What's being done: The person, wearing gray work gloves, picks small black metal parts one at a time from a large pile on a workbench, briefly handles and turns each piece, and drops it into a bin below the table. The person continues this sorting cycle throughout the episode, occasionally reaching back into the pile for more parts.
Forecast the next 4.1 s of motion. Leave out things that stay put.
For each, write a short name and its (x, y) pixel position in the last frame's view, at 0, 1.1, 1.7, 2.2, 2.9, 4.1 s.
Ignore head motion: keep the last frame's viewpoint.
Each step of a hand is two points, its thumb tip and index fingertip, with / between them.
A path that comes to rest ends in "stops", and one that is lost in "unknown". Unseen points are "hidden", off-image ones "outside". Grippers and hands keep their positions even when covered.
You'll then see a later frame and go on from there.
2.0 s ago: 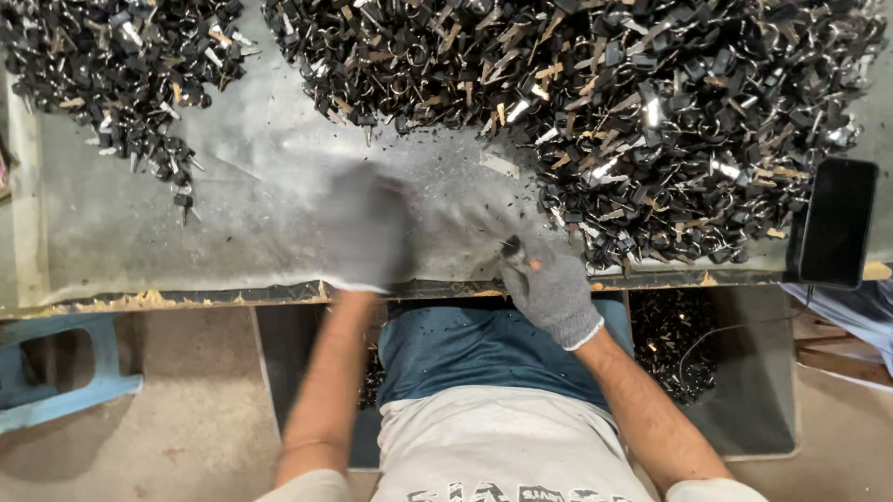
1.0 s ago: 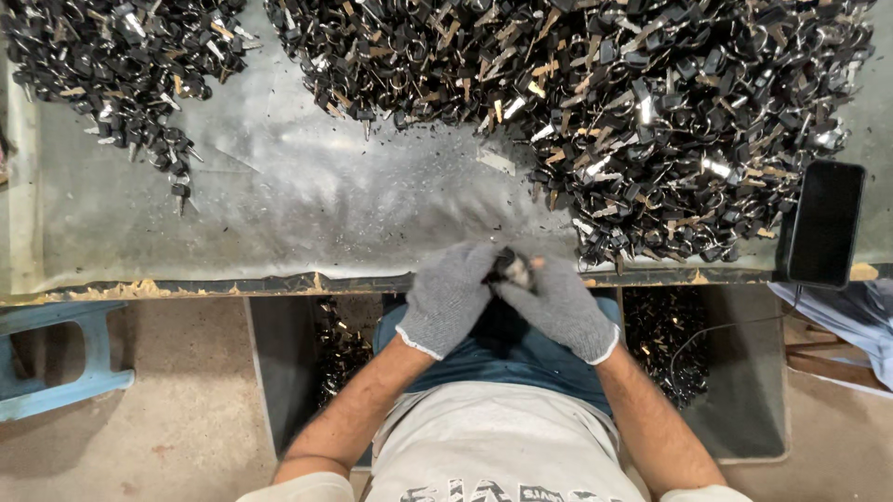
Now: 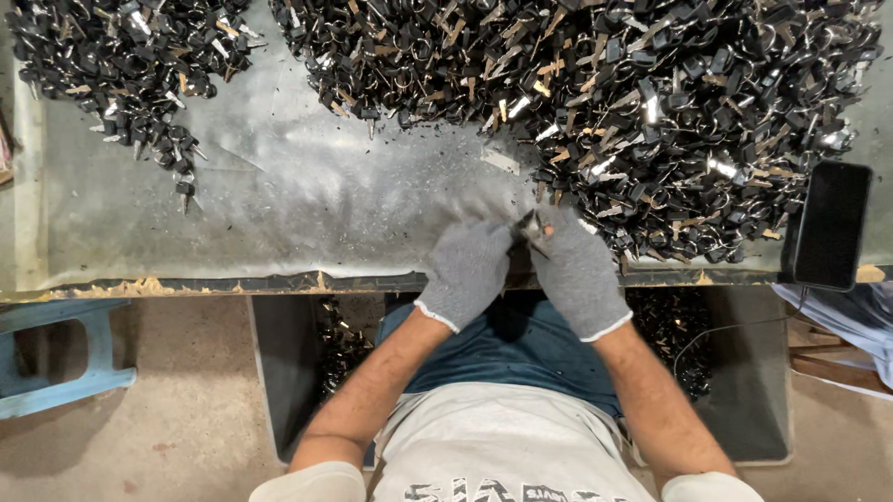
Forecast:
small metal hand cutter: (529, 227) (504, 233) (527, 242) (510, 240) (509, 252) (509, 245)
left hand: (500, 250)/(509, 227) (488, 244)/(485, 229) (485, 230)/(485, 214) (487, 242)/(483, 228) (483, 246)/(479, 208) (484, 247)/(482, 237)
right hand: (535, 242)/(537, 221) (506, 249)/(524, 207) (521, 253)/(539, 243) (506, 251)/(518, 207) (515, 266)/(526, 250) (516, 263)/(535, 228)

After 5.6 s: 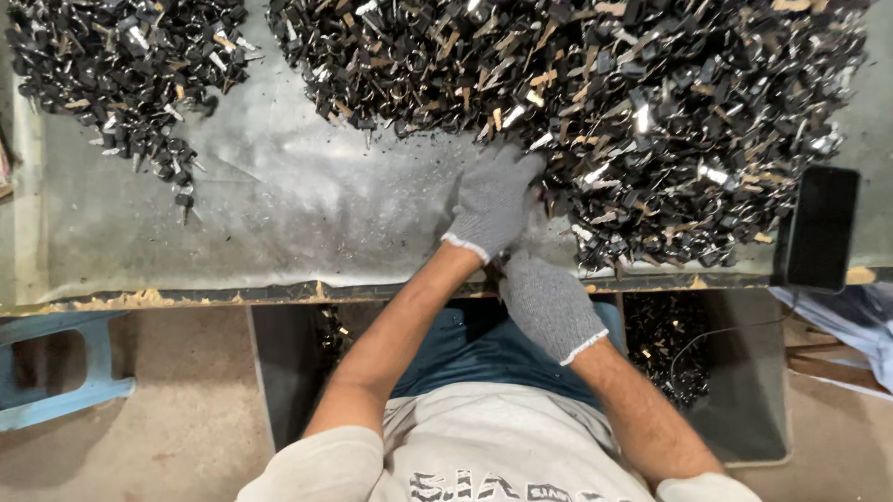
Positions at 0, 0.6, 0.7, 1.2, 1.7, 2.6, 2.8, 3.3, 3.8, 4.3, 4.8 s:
small metal hand cutter: (502, 261) (500, 247) (503, 246) (506, 244) (511, 253) (491, 276) (533, 247) (499, 244) (504, 238) (511, 247) (522, 232)
black-headed keys on a ring: (544, 195) (506, 231) (501, 231) (488, 224) (491, 227) (506, 241) (485, 222) (488, 221) (446, 221) (195, 157) (195, 157)
black-headed keys on a ring: hidden hidden hidden hidden hidden hidden hidden hidden hidden (492, 147) (500, 215)
left hand: (537, 187)/(539, 165) (481, 252)/(484, 237) (483, 254)/(484, 232) (476, 256)/(477, 212) (479, 261)/(479, 238) (504, 231)/(508, 214) (481, 240)/(473, 209) (481, 249)/(484, 233) (439, 218)/(442, 215) (485, 163)/(484, 141) (471, 243)/(476, 212)
right hand: (502, 280)/(518, 274) (520, 261)/(525, 251) (518, 260)/(526, 252) (507, 264)/(519, 249) (515, 271)/(521, 259) (491, 290)/(504, 280) (527, 264)/(550, 257) (518, 257)/(526, 222) (500, 255)/(514, 230) (511, 264)/(529, 241) (518, 257)/(532, 260)

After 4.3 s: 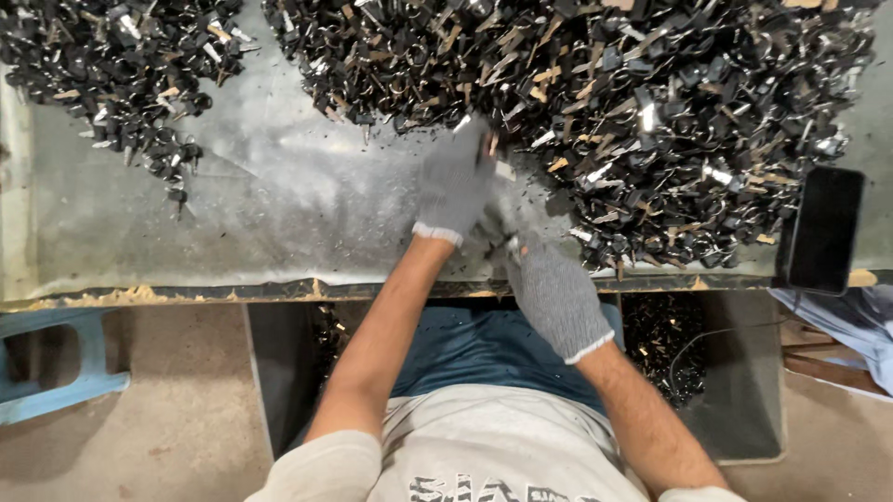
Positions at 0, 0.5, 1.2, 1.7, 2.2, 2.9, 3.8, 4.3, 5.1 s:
small metal hand cutter: (511, 245) (522, 231) (505, 241) (505, 259) (504, 247) (495, 240) (501, 236) (493, 244) (495, 260)
black-headed keys on a ring: (493, 144) (499, 213) (498, 225) (478, 229) (495, 224) (495, 218) (485, 223) (479, 226) (490, 235)
left hand: (485, 161)/(484, 137) (470, 241)/(475, 210) (475, 247)/(481, 225) (472, 236)/(473, 215) (474, 245)/(476, 222) (476, 241)/(477, 222) (471, 248)/(471, 219) stops
right hand: (511, 263)/(529, 240) (517, 256)/(532, 259) (508, 255)/(514, 245) (505, 280)/(515, 276) (509, 269)/(523, 261) (507, 259)/(510, 236) (505, 257)/(520, 224) (490, 266)/(501, 262) (502, 278)/(510, 260)

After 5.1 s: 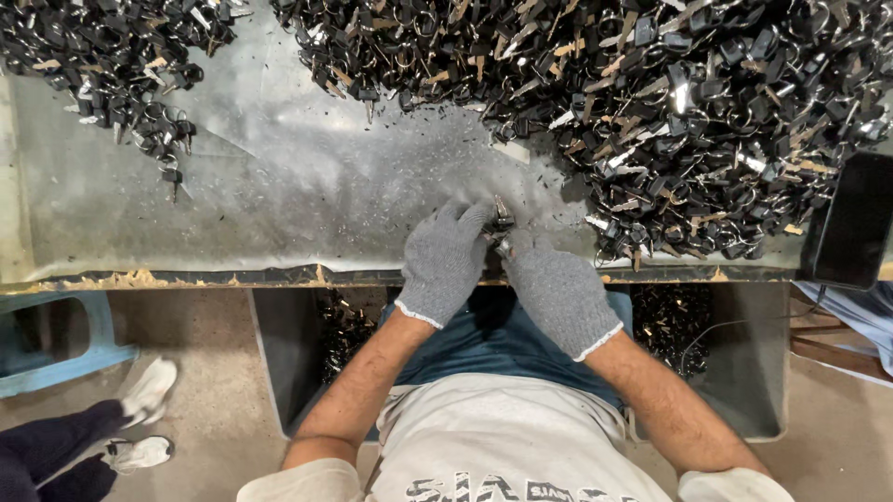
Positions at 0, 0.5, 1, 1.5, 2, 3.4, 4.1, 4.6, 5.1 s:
small metal hand cutter: (504, 245) (504, 235) (506, 225) (505, 227) (511, 226) (499, 220) (508, 230) (499, 231) (513, 237)
black-headed keys on a ring: hidden hidden hidden (503, 132) (505, 192) (495, 200) (500, 217) (502, 208) (500, 228)
left hand: (482, 239)/(484, 204) (478, 242)/(489, 226) (487, 243)/(492, 221) (507, 148)/(501, 122) (480, 215)/(483, 178) (481, 224)/(485, 209) (477, 235)/(482, 205) (478, 237)/(490, 215) (483, 238)/(478, 227)
right hand: (511, 264)/(520, 246) (513, 255)/(523, 252) (531, 244)/(541, 213) (505, 247)/(517, 206) (510, 245)/(524, 228) (514, 241)/(516, 220) (515, 252)/(524, 245) (499, 259)/(512, 243) (516, 258)/(528, 246)

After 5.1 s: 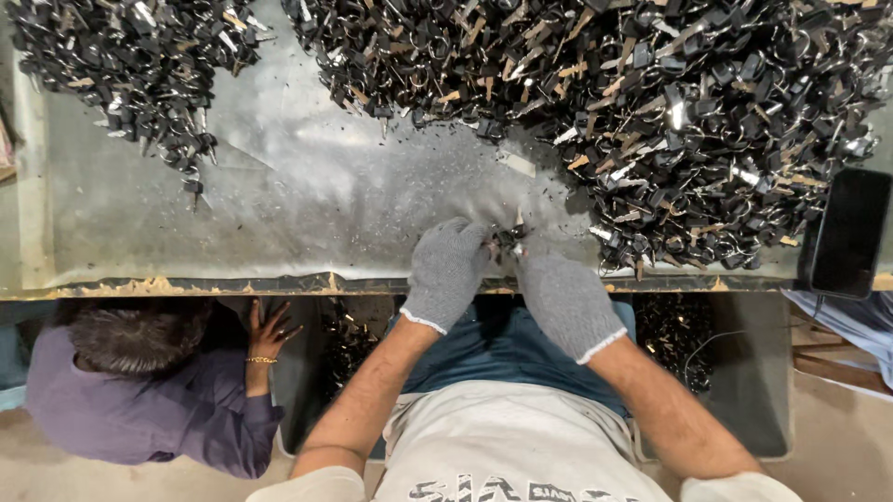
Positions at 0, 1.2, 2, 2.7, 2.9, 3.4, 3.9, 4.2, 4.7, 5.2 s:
small metal hand cutter: (518, 248) (505, 271) (537, 252) (517, 241) (517, 243) (522, 246) (522, 241) (505, 236) (511, 230) (496, 247)
black-headed keys on a ring: (505, 238) (524, 233) (512, 219) (508, 225) (424, 214) (167, 180) stops
black-headed keys on a ring: (490, 130) (490, 130) (490, 130) (490, 130) (490, 130) (487, 162) (500, 221) (498, 222) (501, 224) (505, 221)
left hand: (489, 248)/(484, 238) (502, 233)/(521, 207) (502, 234)/(498, 209) (492, 244)/(494, 228) (438, 213)/(439, 193) (479, 181)/(474, 159) (493, 231)/(489, 216) (486, 238)/(487, 223) (490, 240)/(491, 221) (497, 222)/(505, 191)
right hand: (521, 268)/(532, 257) (506, 293)/(518, 281) (531, 272)/(547, 271) (524, 259)/(541, 202) (514, 260)/(538, 207) (521, 266)/(535, 245) (521, 254)/(538, 192) (520, 249)/(528, 217) (513, 248)/(533, 236) (506, 269)/(517, 266)

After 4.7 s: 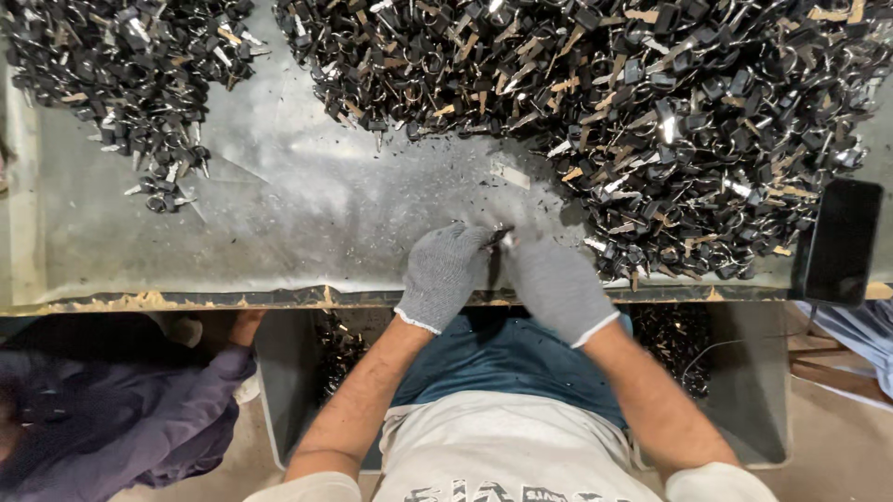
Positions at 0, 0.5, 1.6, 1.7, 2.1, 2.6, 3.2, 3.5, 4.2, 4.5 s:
small metal hand cutter: (507, 241) (492, 259) (510, 251) (506, 244) (492, 255) (508, 258) (499, 266) (507, 255) (518, 252) (509, 250)
black-headed keys on a ring: hidden hidden hidden hidden hidden hidden hidden hidden (479, 189) (481, 213)
left hand: (486, 252)/(487, 232) (493, 234)/(500, 203) (478, 254)/(472, 214) (480, 256)/(480, 226) (469, 255)/(479, 229) (475, 260)/(471, 244) (482, 272)/(476, 265) (485, 267)/(474, 265) (480, 204)/(471, 183) (491, 227)/(476, 203)
right hand: (509, 259)/(529, 247) (503, 280)/(514, 278) (502, 269)/(519, 266) (506, 256)/(520, 249) (504, 267)/(510, 251) (516, 285)/(521, 268) (508, 279)/(513, 267) (515, 277)/(515, 262) (512, 268)/(536, 264) (509, 270)/(520, 263)

